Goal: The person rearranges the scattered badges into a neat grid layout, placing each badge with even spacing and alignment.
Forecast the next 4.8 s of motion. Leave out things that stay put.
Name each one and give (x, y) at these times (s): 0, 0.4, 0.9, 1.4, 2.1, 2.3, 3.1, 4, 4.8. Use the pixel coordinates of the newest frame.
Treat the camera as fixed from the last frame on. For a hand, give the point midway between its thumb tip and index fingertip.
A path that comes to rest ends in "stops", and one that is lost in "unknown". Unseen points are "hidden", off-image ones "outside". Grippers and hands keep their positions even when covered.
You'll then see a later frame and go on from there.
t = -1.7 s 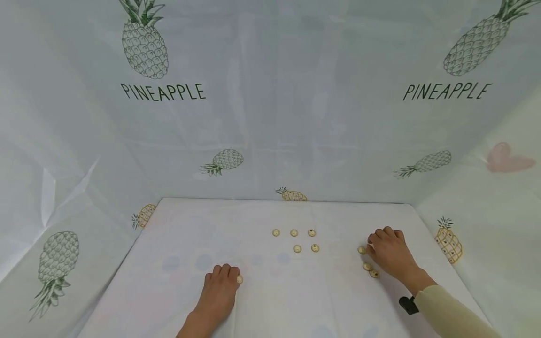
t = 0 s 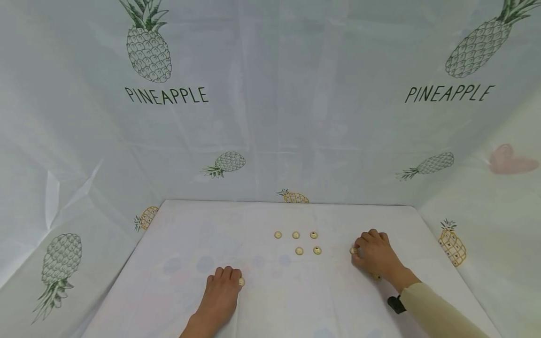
small round gold badge: (353, 251) (338, 250) (320, 248) (302, 250) (282, 250) stops
right hand: (360, 255) (346, 254) (326, 252) (307, 254) (286, 254) (283, 253) (281, 254) (322, 255) (377, 272)

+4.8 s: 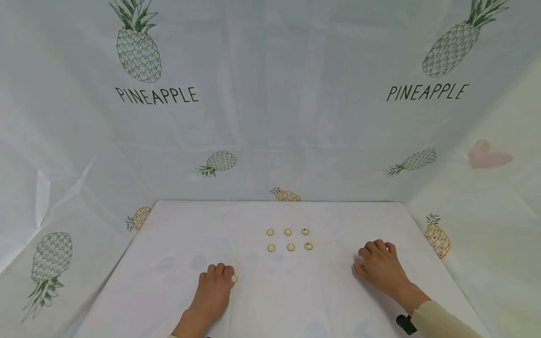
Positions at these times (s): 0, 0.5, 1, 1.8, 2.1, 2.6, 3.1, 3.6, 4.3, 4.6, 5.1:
small round gold badge: hidden hidden (354, 261) (334, 258) (318, 261) (312, 265) stops
right hand: (365, 264) (362, 267) (359, 267) (341, 262) (324, 266) (317, 269) stops

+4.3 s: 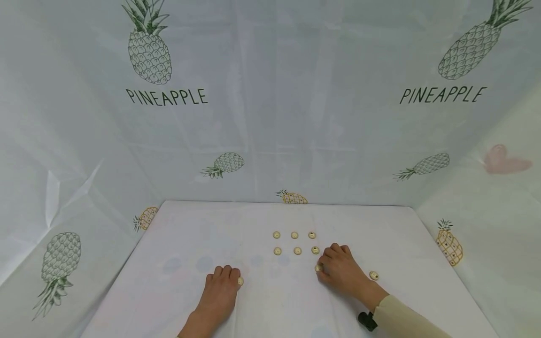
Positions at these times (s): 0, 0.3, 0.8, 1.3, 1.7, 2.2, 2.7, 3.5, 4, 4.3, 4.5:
right hand: (322, 273) (322, 273) (322, 273) (322, 274) (322, 273) (353, 269) (389, 282) (380, 281) (377, 281) stops

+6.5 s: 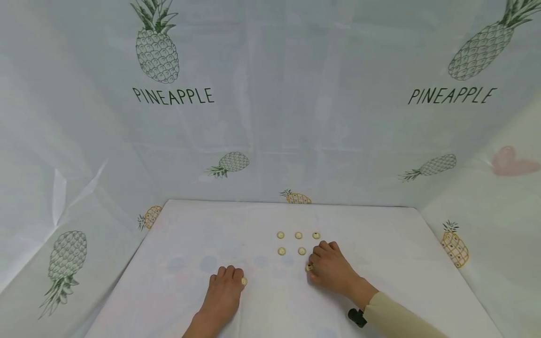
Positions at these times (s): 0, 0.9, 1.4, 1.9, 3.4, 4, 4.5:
small round pale gold badge: (243, 281) (243, 281) (243, 281) (243, 281) (246, 282) (245, 283) (254, 277)
left hand: (242, 289) (242, 289) (242, 289) (241, 289) (244, 290) (243, 290) (252, 283)

